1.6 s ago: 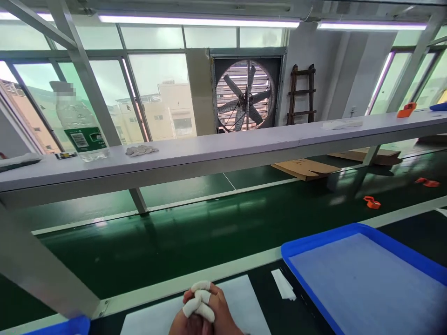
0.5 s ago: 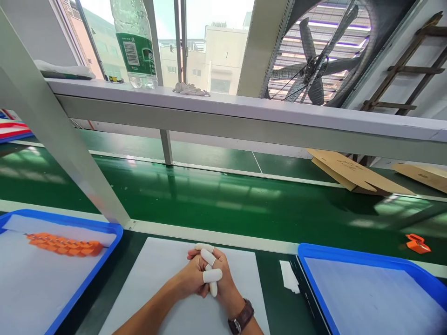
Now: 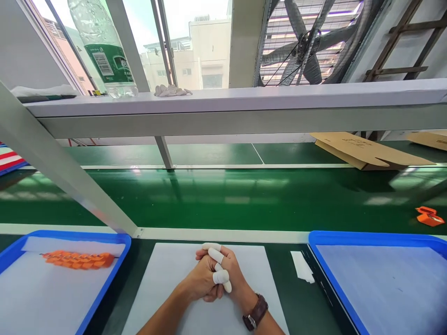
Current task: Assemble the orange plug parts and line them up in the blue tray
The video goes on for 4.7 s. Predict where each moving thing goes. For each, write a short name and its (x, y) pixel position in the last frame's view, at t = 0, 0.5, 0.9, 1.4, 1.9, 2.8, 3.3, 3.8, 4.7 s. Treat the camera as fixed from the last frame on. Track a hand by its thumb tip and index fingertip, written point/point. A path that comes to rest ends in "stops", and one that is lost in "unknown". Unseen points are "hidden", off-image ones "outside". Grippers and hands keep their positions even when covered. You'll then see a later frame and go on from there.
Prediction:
left hand: (230, 276)/(226, 291) (229, 292)/(232, 285) (229, 300)/(229, 283) (232, 295)/(229, 289) (231, 292)/(228, 289) (230, 289)/(230, 282) (230, 289)/(231, 284) (231, 281)/(233, 279) (232, 277)/(237, 278)
right hand: (210, 249)/(204, 248) (213, 244)/(207, 247) (216, 241)/(210, 241) (216, 242)/(210, 242) (217, 240)/(211, 241) (215, 242)/(211, 243) (214, 243)/(209, 246) (215, 243)/(210, 247) unknown

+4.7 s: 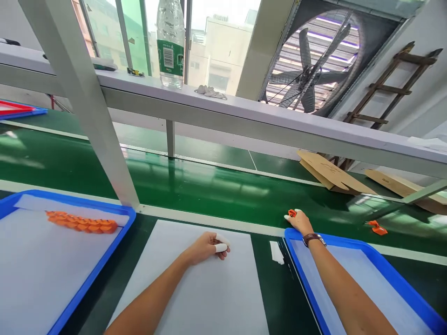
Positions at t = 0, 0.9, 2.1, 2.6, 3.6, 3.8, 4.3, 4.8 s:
orange plug: hidden (213, 280) (233, 258) (231, 253) (249, 253) (246, 254) (243, 257) (230, 247)
left hand: (228, 247)/(230, 250) (209, 262)/(214, 249) (209, 262)/(209, 244) (207, 263)/(209, 250) (208, 261)/(212, 246) (208, 260)/(211, 248) (206, 261)/(211, 250) (207, 261)/(212, 255)

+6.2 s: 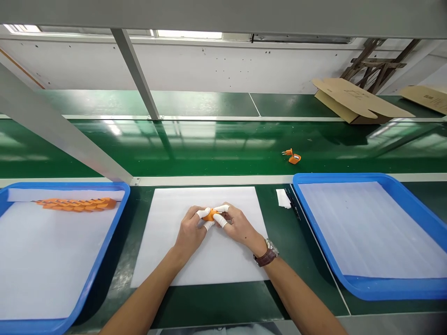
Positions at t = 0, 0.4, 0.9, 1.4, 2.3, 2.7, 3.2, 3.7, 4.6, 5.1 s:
orange plug: (211, 215) (211, 216) (208, 213) (204, 213) (205, 222) (164, 216) outside (19, 215) (27, 207) (27, 207)
orange plug: (293, 156) (293, 156) (293, 156) (293, 156) (293, 156) (293, 156) (293, 156) (293, 156) (216, 156) (240, 228)
left hand: (210, 220)/(211, 213) (209, 219)/(212, 213) (207, 219)/(207, 208) (205, 220)/(206, 209) (206, 230)/(207, 217) (163, 227)/(158, 211) (15, 229)/(2, 230) (1, 209)/outside (211, 155)/(208, 154) (209, 214)/(213, 204)
right hand: (216, 217)/(212, 214) (214, 216)/(214, 215) (219, 208)/(214, 211) (214, 217)/(211, 208) (218, 212)/(215, 215) (216, 217)/(218, 228) (215, 222)/(216, 230) (213, 222)/(217, 231) (215, 218)/(219, 227) (226, 204)/(218, 202)

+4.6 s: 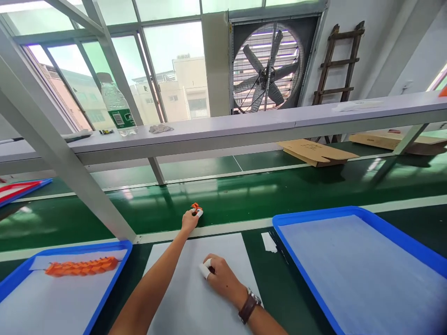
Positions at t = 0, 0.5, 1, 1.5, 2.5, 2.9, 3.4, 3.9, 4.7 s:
orange plug: (196, 208) (202, 255) (194, 262) (196, 262) (198, 261) (199, 260) (162, 253) (103, 281) (108, 273)
left hand: (202, 208)/(201, 208) (197, 262)/(201, 252) (196, 267)/(197, 258) (197, 273)/(198, 256) (200, 271)/(199, 256) (200, 270)/(197, 255) (164, 261)/(160, 246) (99, 291)/(97, 279) (100, 285)/(96, 273)
right hand: (203, 266)/(207, 276) (211, 250)/(206, 251) (204, 265)/(203, 256) (205, 265)/(202, 257) (209, 253)/(203, 258) (205, 258)/(201, 257) (205, 260)/(204, 268) (205, 263)/(201, 265) (206, 268)/(200, 268)

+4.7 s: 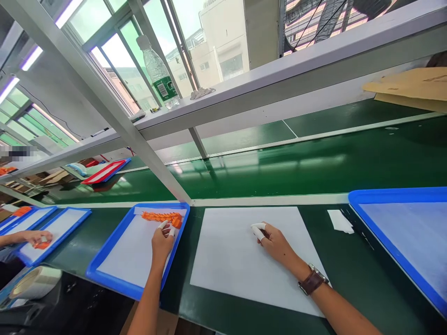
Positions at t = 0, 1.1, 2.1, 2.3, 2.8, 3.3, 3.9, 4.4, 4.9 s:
left hand: (173, 229)/(169, 221) (246, 204)/(248, 216) (247, 201)/(245, 210) (250, 202)/(251, 210) (255, 208)/(254, 213) (255, 210)/(255, 213) stops
right hand: (257, 232)/(251, 231) (257, 220)/(254, 220) (249, 215)/(247, 203) (254, 208)/(251, 201) stops

